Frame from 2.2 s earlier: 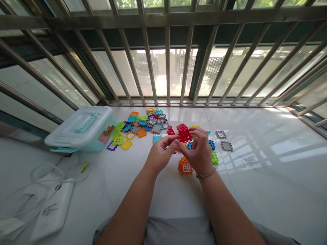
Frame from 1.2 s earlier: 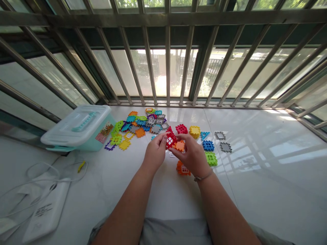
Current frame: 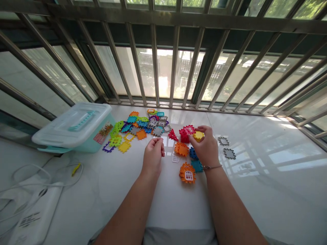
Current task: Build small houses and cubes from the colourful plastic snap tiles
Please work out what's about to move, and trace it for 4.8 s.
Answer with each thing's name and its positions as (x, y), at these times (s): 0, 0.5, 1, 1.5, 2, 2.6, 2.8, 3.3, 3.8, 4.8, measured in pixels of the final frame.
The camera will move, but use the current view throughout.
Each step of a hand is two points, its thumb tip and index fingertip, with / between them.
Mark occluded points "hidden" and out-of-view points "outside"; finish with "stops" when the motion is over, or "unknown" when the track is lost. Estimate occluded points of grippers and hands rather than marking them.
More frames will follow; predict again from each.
left hand: (164, 139)/(161, 141) (165, 139)/(161, 141) (167, 140)/(164, 142) (149, 141)/(142, 136) (145, 142)/(135, 138) (134, 130)/(121, 127) (132, 129)/(122, 128) (144, 129)/(139, 124) (170, 140)/(176, 138) (164, 137)/(167, 131)
right hand: (189, 135)/(198, 129) (186, 135)/(193, 128) (188, 136)/(192, 129) (200, 143)/(209, 160) (196, 146)/(206, 163) (195, 144)/(204, 160) (194, 144)/(204, 160) (193, 144)/(204, 160) stops

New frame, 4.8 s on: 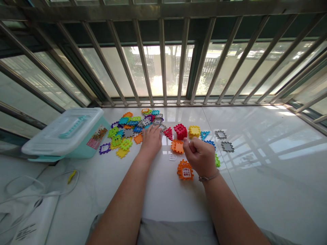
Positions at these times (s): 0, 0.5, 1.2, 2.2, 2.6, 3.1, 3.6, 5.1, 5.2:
left hand: (159, 135)/(162, 129) (158, 135)/(161, 129) (165, 139)/(170, 136) (167, 138)/(168, 137) (167, 139)/(167, 139) (168, 138)/(167, 137) (169, 141)/(168, 140) stops

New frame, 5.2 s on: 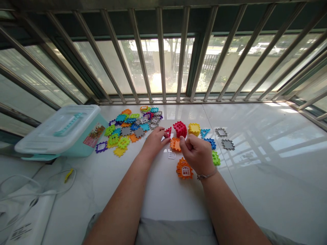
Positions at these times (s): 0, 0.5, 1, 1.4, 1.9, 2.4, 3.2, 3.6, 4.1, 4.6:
left hand: (168, 139)/(167, 139) (169, 140)/(169, 139) (160, 134)/(156, 126) (155, 131)/(145, 126) (150, 130)/(138, 125) (148, 131)/(144, 129) (147, 133)/(140, 129) (150, 132)/(143, 128) stops

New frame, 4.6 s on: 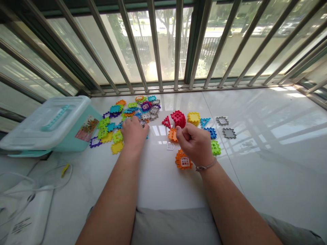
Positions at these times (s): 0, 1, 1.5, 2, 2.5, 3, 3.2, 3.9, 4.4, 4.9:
orange tile with white window: hidden (145, 119) (148, 113) (168, 110) (178, 127) (180, 125) (174, 126) (171, 135) (178, 164) (181, 164)
small grey tile: hidden hidden hidden hidden hidden (161, 125) (162, 124) (164, 123) (154, 123) (155, 122)
left hand: (145, 124)/(139, 122) (147, 124)/(142, 122) (149, 118)/(142, 119) (160, 112)/(159, 114) (169, 128)/(167, 124) (160, 124)/(158, 124) (160, 124)/(157, 124) (168, 128)/(162, 127) (159, 124)/(153, 125) (160, 124)/(154, 126)
right hand: (179, 129)/(190, 142) (178, 129)/(190, 142) (178, 129)/(190, 142) (167, 136)/(174, 118) (168, 137)/(172, 117) (170, 136)/(175, 123) (172, 133)/(173, 125) (174, 129)/(174, 129) (181, 159)/(187, 155) (188, 155)/(191, 152)

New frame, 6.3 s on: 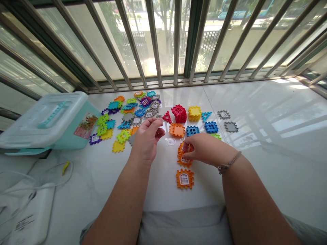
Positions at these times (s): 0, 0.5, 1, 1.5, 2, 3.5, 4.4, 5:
orange tile with white window: (184, 179) (184, 179) (184, 179) (184, 179) (184, 179) (171, 178) (158, 167) (159, 169)
orange tile with white window: (185, 158) (182, 172) (181, 177) (182, 178) hidden (156, 170) stops
small grey tile: (159, 116) (159, 116) (158, 117) (159, 117) (161, 118) (161, 118) (158, 118) (166, 121)
left hand: (164, 118)/(158, 121) (165, 119)/(158, 122) (164, 118)/(158, 121) (165, 119)/(158, 121) (166, 120)/(160, 122) (167, 120)/(160, 123) (165, 119)/(158, 123) (172, 123)/(167, 127)
right hand: (187, 156)/(188, 154) (182, 166)/(192, 169) (188, 181)/(186, 177) (184, 177)/(187, 175) (185, 179)/(181, 172) (179, 167)/(175, 167) (167, 169)/(163, 161) (167, 173)/(162, 162)

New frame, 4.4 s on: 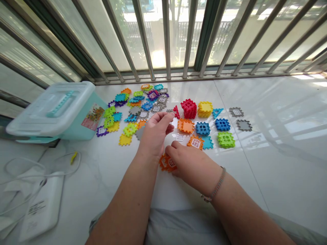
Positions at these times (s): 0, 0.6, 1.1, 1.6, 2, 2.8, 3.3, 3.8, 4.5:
orange tile with white window: (171, 163) (172, 165) (170, 163) (172, 163) (172, 163) (174, 163) (174, 161) (175, 161) (176, 159)
small grey tile: (170, 112) (178, 116) (172, 112) (171, 111) (171, 112) (173, 112) (173, 112) (181, 117) (178, 115)
left hand: (178, 113)/(169, 117) (184, 118)/(178, 122) (179, 114)/(171, 118) (178, 113)/(170, 117) (178, 114)/(171, 118) (180, 114)/(171, 118) (180, 114)/(172, 118) (189, 118)/(181, 123) (185, 116)/(176, 121)
right hand: (175, 165)/(171, 157) (175, 169)/(169, 157) (176, 161)/(169, 157) (178, 160)/(174, 158) (179, 160)/(174, 159) (181, 161)/(176, 161) (181, 163)/(177, 158) (179, 167)/(175, 155) (178, 166)/(177, 157)

